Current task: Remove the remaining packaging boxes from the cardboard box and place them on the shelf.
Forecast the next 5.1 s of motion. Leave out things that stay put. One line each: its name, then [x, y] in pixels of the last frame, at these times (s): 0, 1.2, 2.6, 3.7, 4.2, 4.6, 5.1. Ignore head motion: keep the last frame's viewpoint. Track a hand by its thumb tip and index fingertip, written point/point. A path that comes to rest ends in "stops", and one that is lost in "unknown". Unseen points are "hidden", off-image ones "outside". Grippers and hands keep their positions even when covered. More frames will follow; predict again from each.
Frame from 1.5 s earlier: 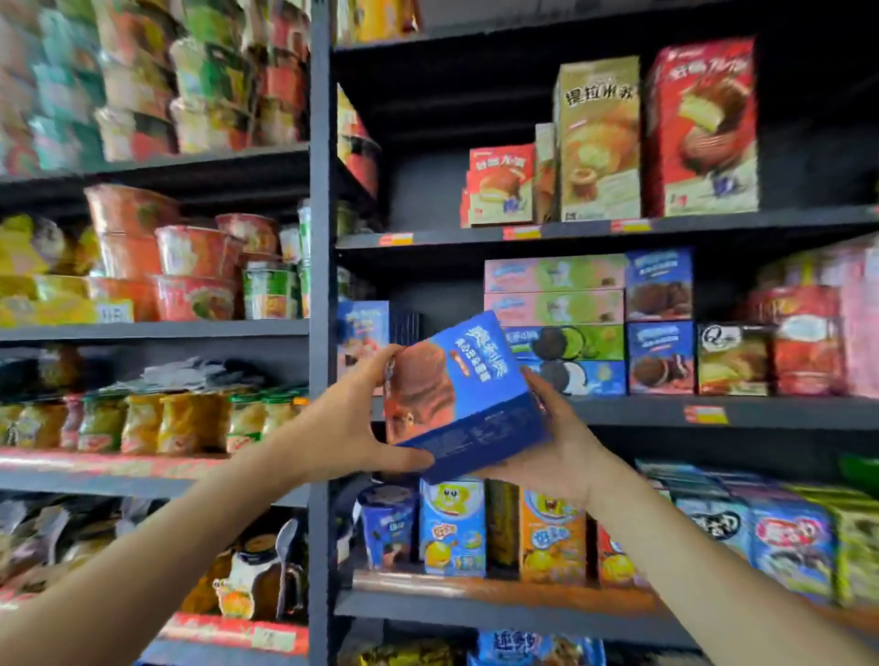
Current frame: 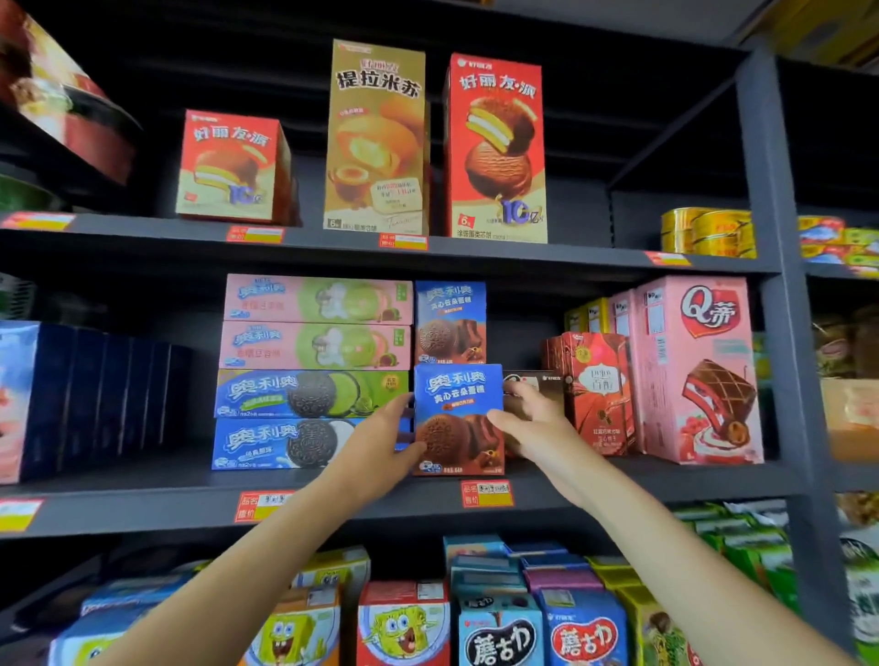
blue chocolate Oreo cake box: [459, 420] [427, 415] stops
long blue and brown Oreo box: hidden hidden hidden outside [127, 407] [232, 406] [291, 296]
left hand: [424, 438]/[419, 387] [227, 490]/[235, 481] unknown
right hand: [482, 406]/[486, 382] [267, 470]/[267, 473] unknown

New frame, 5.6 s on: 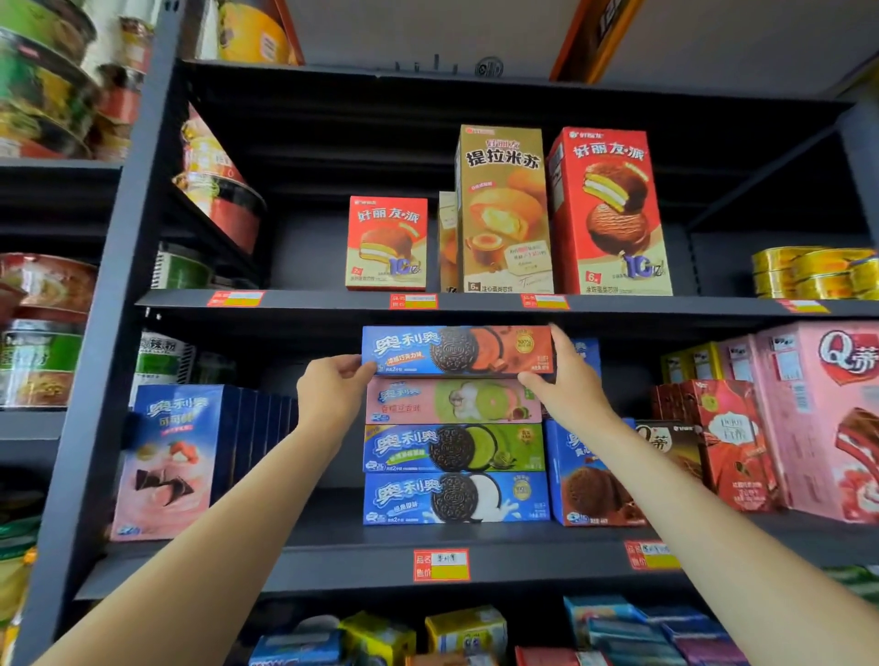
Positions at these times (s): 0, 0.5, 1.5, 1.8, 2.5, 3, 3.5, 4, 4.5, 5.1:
blue chocolate Oreo cake box: [595, 474] [595, 474] [595, 474] [595, 474] [620, 445] [293, 472] [303, 476] stops
blue chocolate Oreo cake box: [586, 356] [586, 356] [586, 356] [586, 356] [586, 356] [586, 356] [586, 356] [586, 356] [586, 356] [584, 378]
left hand: [368, 355]/[363, 351] [369, 356]/[360, 354] [368, 372]/[360, 363] [379, 369]/[393, 357] [544, 471]/[537, 415] [286, 486]/[274, 434] [280, 479]/[258, 422] [271, 494]/[266, 421] [395, 470]/[407, 430] [574, 453]/[565, 428]
right hand: [519, 370]/[546, 318] [514, 369]/[535, 324] [527, 368]/[536, 357] [556, 368]/[563, 351] [560, 427]/[629, 385] [263, 455]/[326, 391] [335, 457]/[338, 405] [344, 447]/[338, 402] [505, 440]/[514, 400] [591, 432]/[579, 347]

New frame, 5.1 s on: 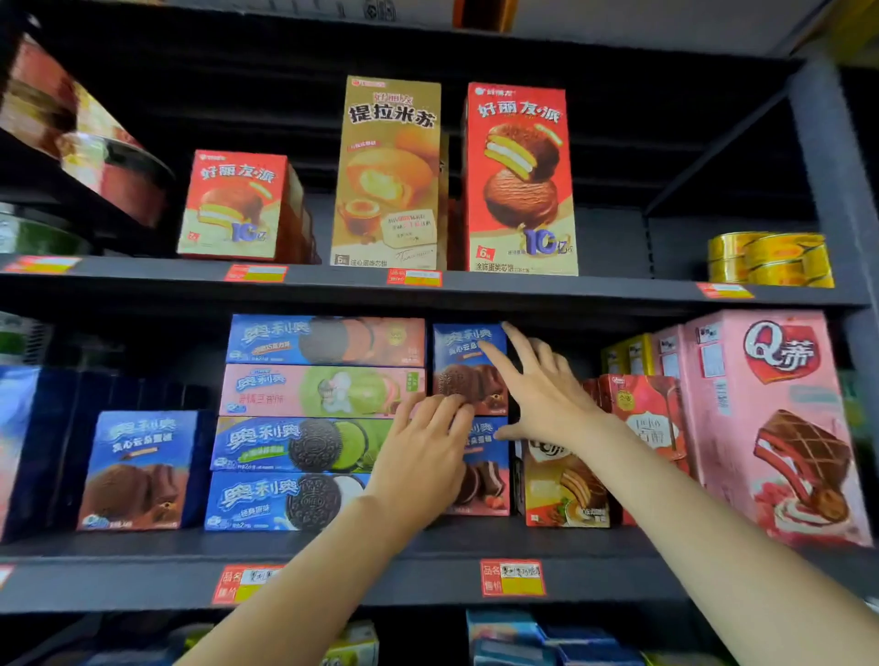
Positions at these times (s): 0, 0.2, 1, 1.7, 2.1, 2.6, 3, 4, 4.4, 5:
blue chocolate Oreo cake box: [470, 368] [469, 368] [496, 371] [82, 351] [120, 356] [148, 355] stops
left hand: [449, 454]/[453, 425] [441, 453]/[450, 419] [430, 417]/[421, 369] outside/[5, 368] [91, 416]/[97, 380] [100, 427]/[95, 388] [106, 402]/[86, 363] [94, 413]/[115, 402] [104, 416]/[117, 404] [335, 445]/[371, 409]
right hand: [490, 430]/[481, 334] [477, 421]/[452, 324] [512, 450]/[500, 326] [106, 444]/[68, 303] [138, 406]/[94, 303] [159, 396]/[139, 309] [216, 385]/[204, 360] [157, 440]/[186, 385] [158, 433]/[183, 377] [454, 398]/[442, 372]

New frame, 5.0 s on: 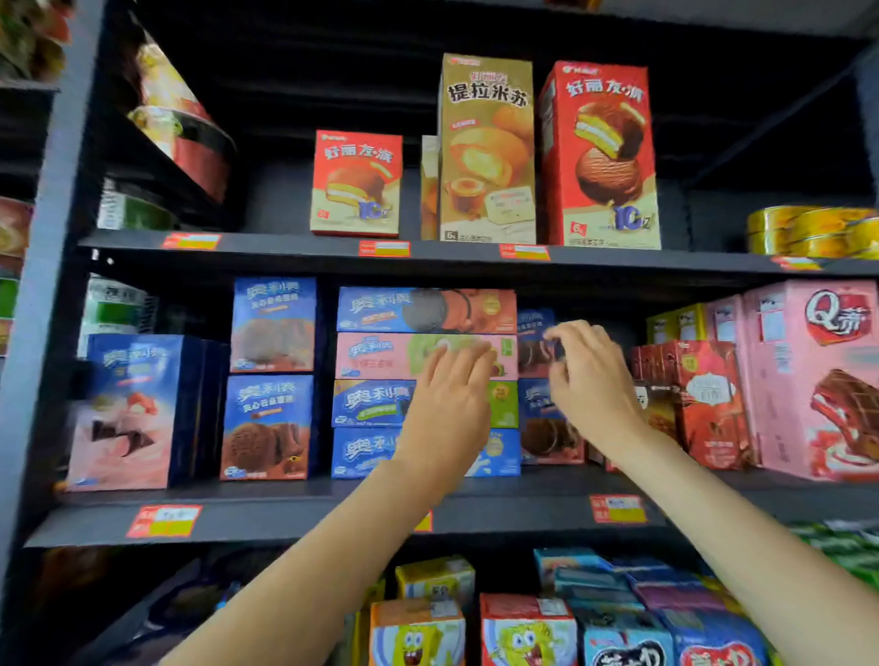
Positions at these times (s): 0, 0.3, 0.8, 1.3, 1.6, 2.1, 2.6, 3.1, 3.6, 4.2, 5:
blue and pink strawberry Oreo cake box: [549, 423] [549, 423] [549, 423] [549, 423] [558, 428] [582, 424] stops
blue and pink strawberry Oreo cake box: [536, 342] [536, 342] [536, 342] [536, 342] [536, 342] [542, 342] [529, 340] [530, 339] [543, 337] [544, 334] [562, 329]
left hand: [469, 401]/[485, 371] [553, 411]/[535, 399] [554, 379]/[550, 353] [553, 387]/[546, 367] [541, 392]/[541, 372] [563, 363]/[550, 371] [570, 373]/[556, 383] [569, 372]/[556, 384] [570, 374]/[556, 386] [569, 376]/[555, 387] [534, 391]/[536, 376]
right hand: [560, 361]/[544, 338] [594, 376]/[573, 359] [580, 375]/[568, 377] [556, 404]/[543, 386] [560, 398]/[559, 378] [563, 349]/[554, 321] [541, 340]/[541, 298] [540, 342]/[544, 302] [537, 332]/[542, 299] [521, 333]/[578, 294] [528, 316]/[600, 281]

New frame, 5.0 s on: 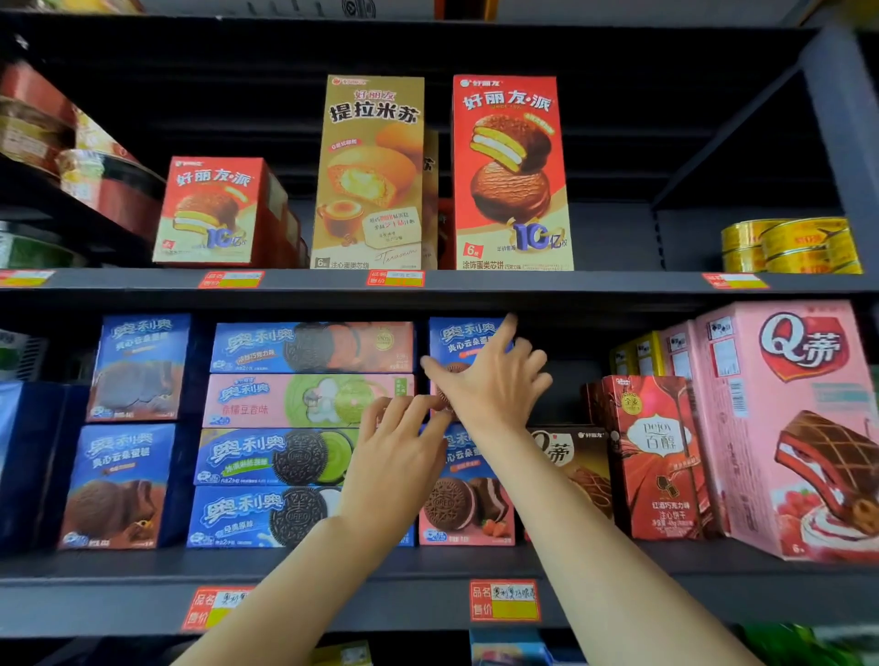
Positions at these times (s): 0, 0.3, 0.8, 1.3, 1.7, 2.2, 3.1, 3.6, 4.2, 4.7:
left hand: [430, 440]/[435, 422] [421, 442]/[432, 431] [432, 462]/[436, 434] [435, 465]/[436, 437] [443, 468]/[446, 434] [470, 482]/[480, 451] [466, 475]/[474, 441] [558, 473]/[557, 436] [581, 468]/[572, 441] [527, 453]/[531, 416]
right hand: [426, 352]/[514, 310] [503, 352]/[516, 346] [481, 353]/[508, 342] [469, 377]/[488, 360] [493, 415]/[506, 355] [514, 458]/[542, 410] [565, 418]/[568, 393] [628, 390]/[646, 356] [615, 387]/[644, 363] [580, 375]/[581, 346]

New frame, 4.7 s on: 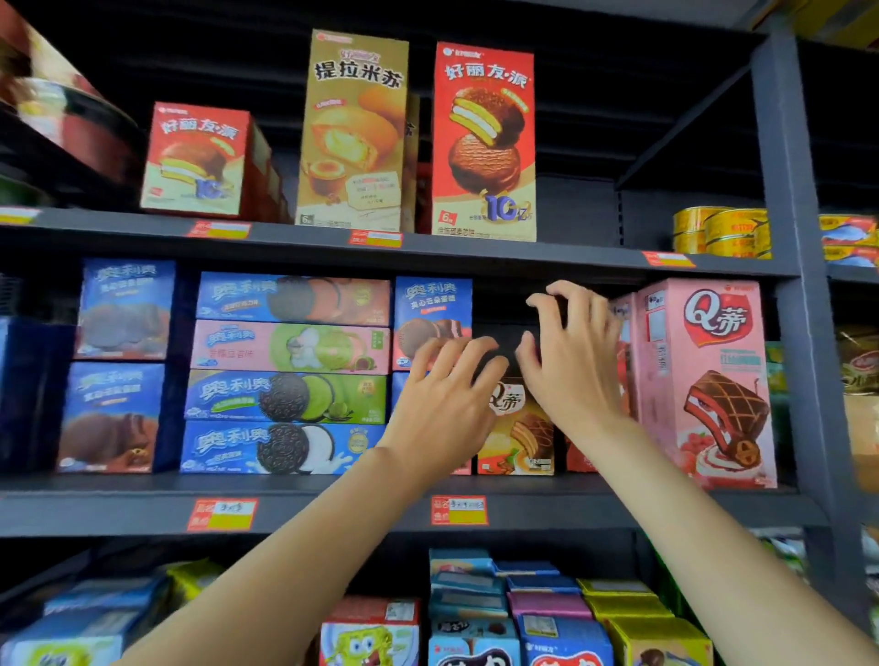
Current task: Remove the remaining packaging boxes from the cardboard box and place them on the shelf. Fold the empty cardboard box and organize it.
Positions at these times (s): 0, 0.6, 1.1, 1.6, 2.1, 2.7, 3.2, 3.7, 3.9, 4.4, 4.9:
left hand: [482, 395]/[489, 366] outside/[20, 534] outside unknown
right hand: [532, 333]/[535, 308] [181, 595]/[199, 522] outside unknown

